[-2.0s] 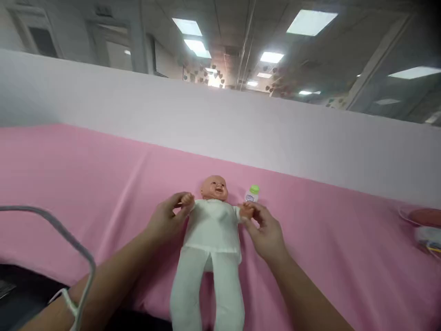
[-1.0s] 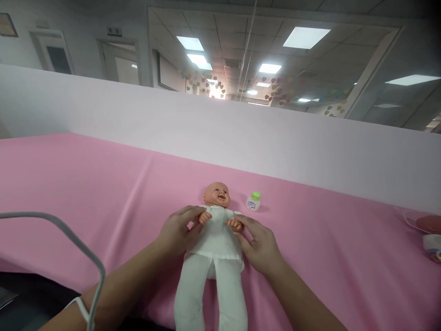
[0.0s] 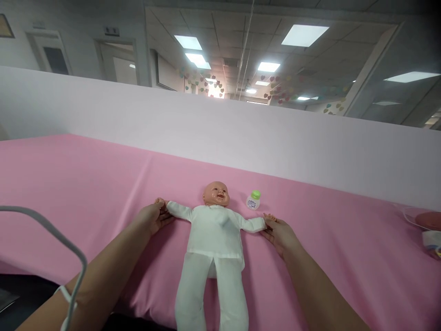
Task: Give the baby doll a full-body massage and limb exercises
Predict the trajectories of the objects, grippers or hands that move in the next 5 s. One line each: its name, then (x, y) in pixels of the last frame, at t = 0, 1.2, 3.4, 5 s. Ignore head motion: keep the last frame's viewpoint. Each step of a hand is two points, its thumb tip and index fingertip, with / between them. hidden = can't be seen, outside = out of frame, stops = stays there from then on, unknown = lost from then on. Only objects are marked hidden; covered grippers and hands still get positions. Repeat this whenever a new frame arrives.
left hand: (165, 201)/(165, 202) (201, 216)/(204, 209) outside/(157, 299) outside/(175, 326)
right hand: (264, 216)/(265, 216) (240, 227)/(236, 214) (258, 212)/(263, 201) (260, 212)/(273, 200)

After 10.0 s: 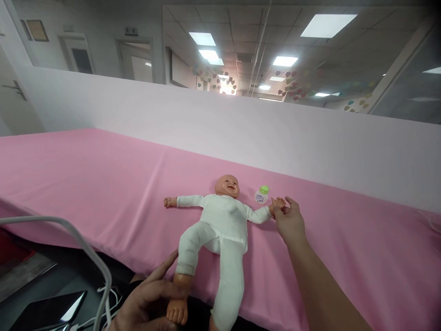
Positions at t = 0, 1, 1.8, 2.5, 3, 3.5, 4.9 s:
left hand: (171, 324)/(179, 293) (184, 310)/(192, 285) outside/(179, 299) (208, 289)/(213, 262) outside/(177, 310) outside/(182, 303) outside/(181, 316)
right hand: (271, 204)/(284, 196) (263, 206)/(267, 197) (278, 202)/(285, 200) (237, 223)/(227, 219) unknown

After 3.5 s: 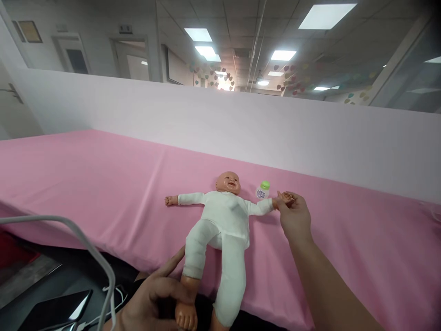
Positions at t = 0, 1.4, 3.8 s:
left hand: outside/(186, 299) outside/(185, 312) (196, 189)/(194, 186)
right hand: (276, 198)/(284, 194) (278, 208)/(280, 211) unknown

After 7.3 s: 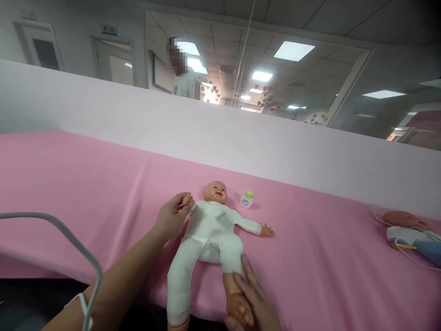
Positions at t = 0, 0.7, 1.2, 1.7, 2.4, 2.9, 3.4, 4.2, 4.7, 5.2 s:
left hand: (192, 203)/(192, 197) (195, 209)/(195, 201) (162, 198)/(162, 198) (188, 204)/(189, 198) (192, 206)/(192, 199) (162, 200)/(162, 199) (184, 197)/(184, 195) (184, 197)/(184, 194) (162, 197)/(161, 198) (201, 207)/(202, 203)
right hand: (226, 314)/(237, 274) (235, 281)/(238, 249) unknown

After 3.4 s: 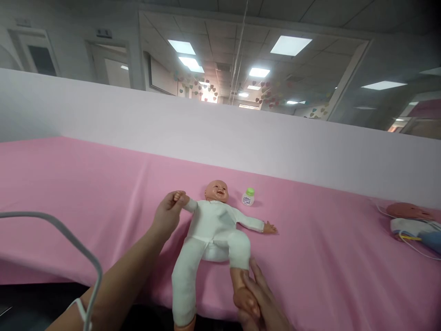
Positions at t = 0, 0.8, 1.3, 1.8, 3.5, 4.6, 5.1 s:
left hand: (185, 197)/(185, 196) (185, 197)/(185, 195) (163, 198)/(163, 199) (202, 207)/(203, 203) (212, 210)/(214, 205) (167, 201)/(165, 203) (179, 201)/(164, 196)

